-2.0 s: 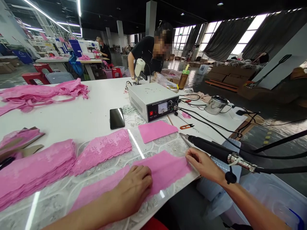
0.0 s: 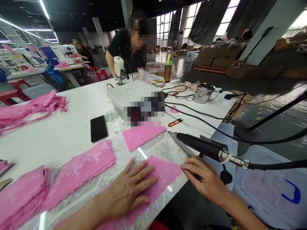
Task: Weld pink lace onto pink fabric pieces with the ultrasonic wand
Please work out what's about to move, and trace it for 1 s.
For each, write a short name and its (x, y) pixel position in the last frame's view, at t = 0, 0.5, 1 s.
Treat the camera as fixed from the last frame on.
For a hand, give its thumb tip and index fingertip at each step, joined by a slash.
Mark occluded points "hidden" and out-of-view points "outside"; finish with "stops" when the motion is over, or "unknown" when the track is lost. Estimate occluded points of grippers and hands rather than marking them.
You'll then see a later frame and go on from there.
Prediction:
left hand: (148, 199)/(159, 178) (152, 196)/(160, 172) (153, 193)/(162, 170)
right hand: (185, 169)/(180, 170) (187, 172)/(180, 170) (188, 151)/(193, 136)

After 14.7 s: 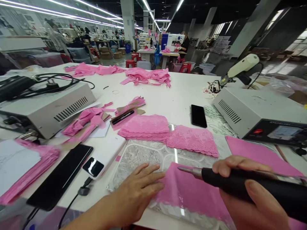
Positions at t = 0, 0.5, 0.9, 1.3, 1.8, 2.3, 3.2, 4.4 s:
black ultrasonic welding wand: (249, 187) (248, 177) (245, 176) outside outside outside outside outside
left hand: (149, 190)/(165, 187) (166, 190)/(177, 185) (161, 189)/(176, 186) (165, 187)/(177, 184) (185, 194)/(196, 192) (206, 196)/(216, 193) (200, 199)/(216, 185) (177, 199)/(187, 184)
right hand: (247, 181)/(243, 171) (226, 164)/(226, 157) (221, 162)/(221, 160) (287, 174)/(286, 166) outside outside outside outside

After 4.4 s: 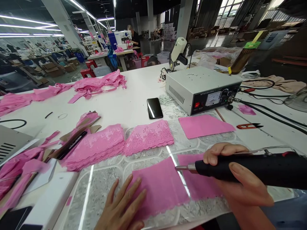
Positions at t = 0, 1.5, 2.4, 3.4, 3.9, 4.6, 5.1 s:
black ultrasonic welding wand: (245, 169) (244, 184) (234, 181) (187, 170) (178, 169) (145, 186) (142, 188)
left hand: (140, 216)/(147, 192) (129, 225)/(136, 200) outside/(133, 204) outside/(131, 209) outside/(128, 212) outside/(125, 228) outside
right hand: (231, 161)/(226, 156) (246, 174)/(240, 168) (238, 175)/(232, 167) (182, 162)/(182, 157) (171, 163)/(171, 159) (141, 180)/(142, 170) (139, 181)/(139, 174)

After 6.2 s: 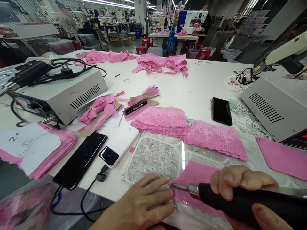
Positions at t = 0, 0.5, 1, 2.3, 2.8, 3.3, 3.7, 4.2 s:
black ultrasonic welding wand: (245, 204) (246, 206) hidden outside outside outside hidden hidden
left hand: outside/(174, 208) outside/(174, 208) (202, 203)/(208, 198) (273, 213)/(276, 198) (280, 224)/(282, 210) outside outside outside
right hand: (256, 200)/(244, 188) (250, 198)/(241, 191) unknown

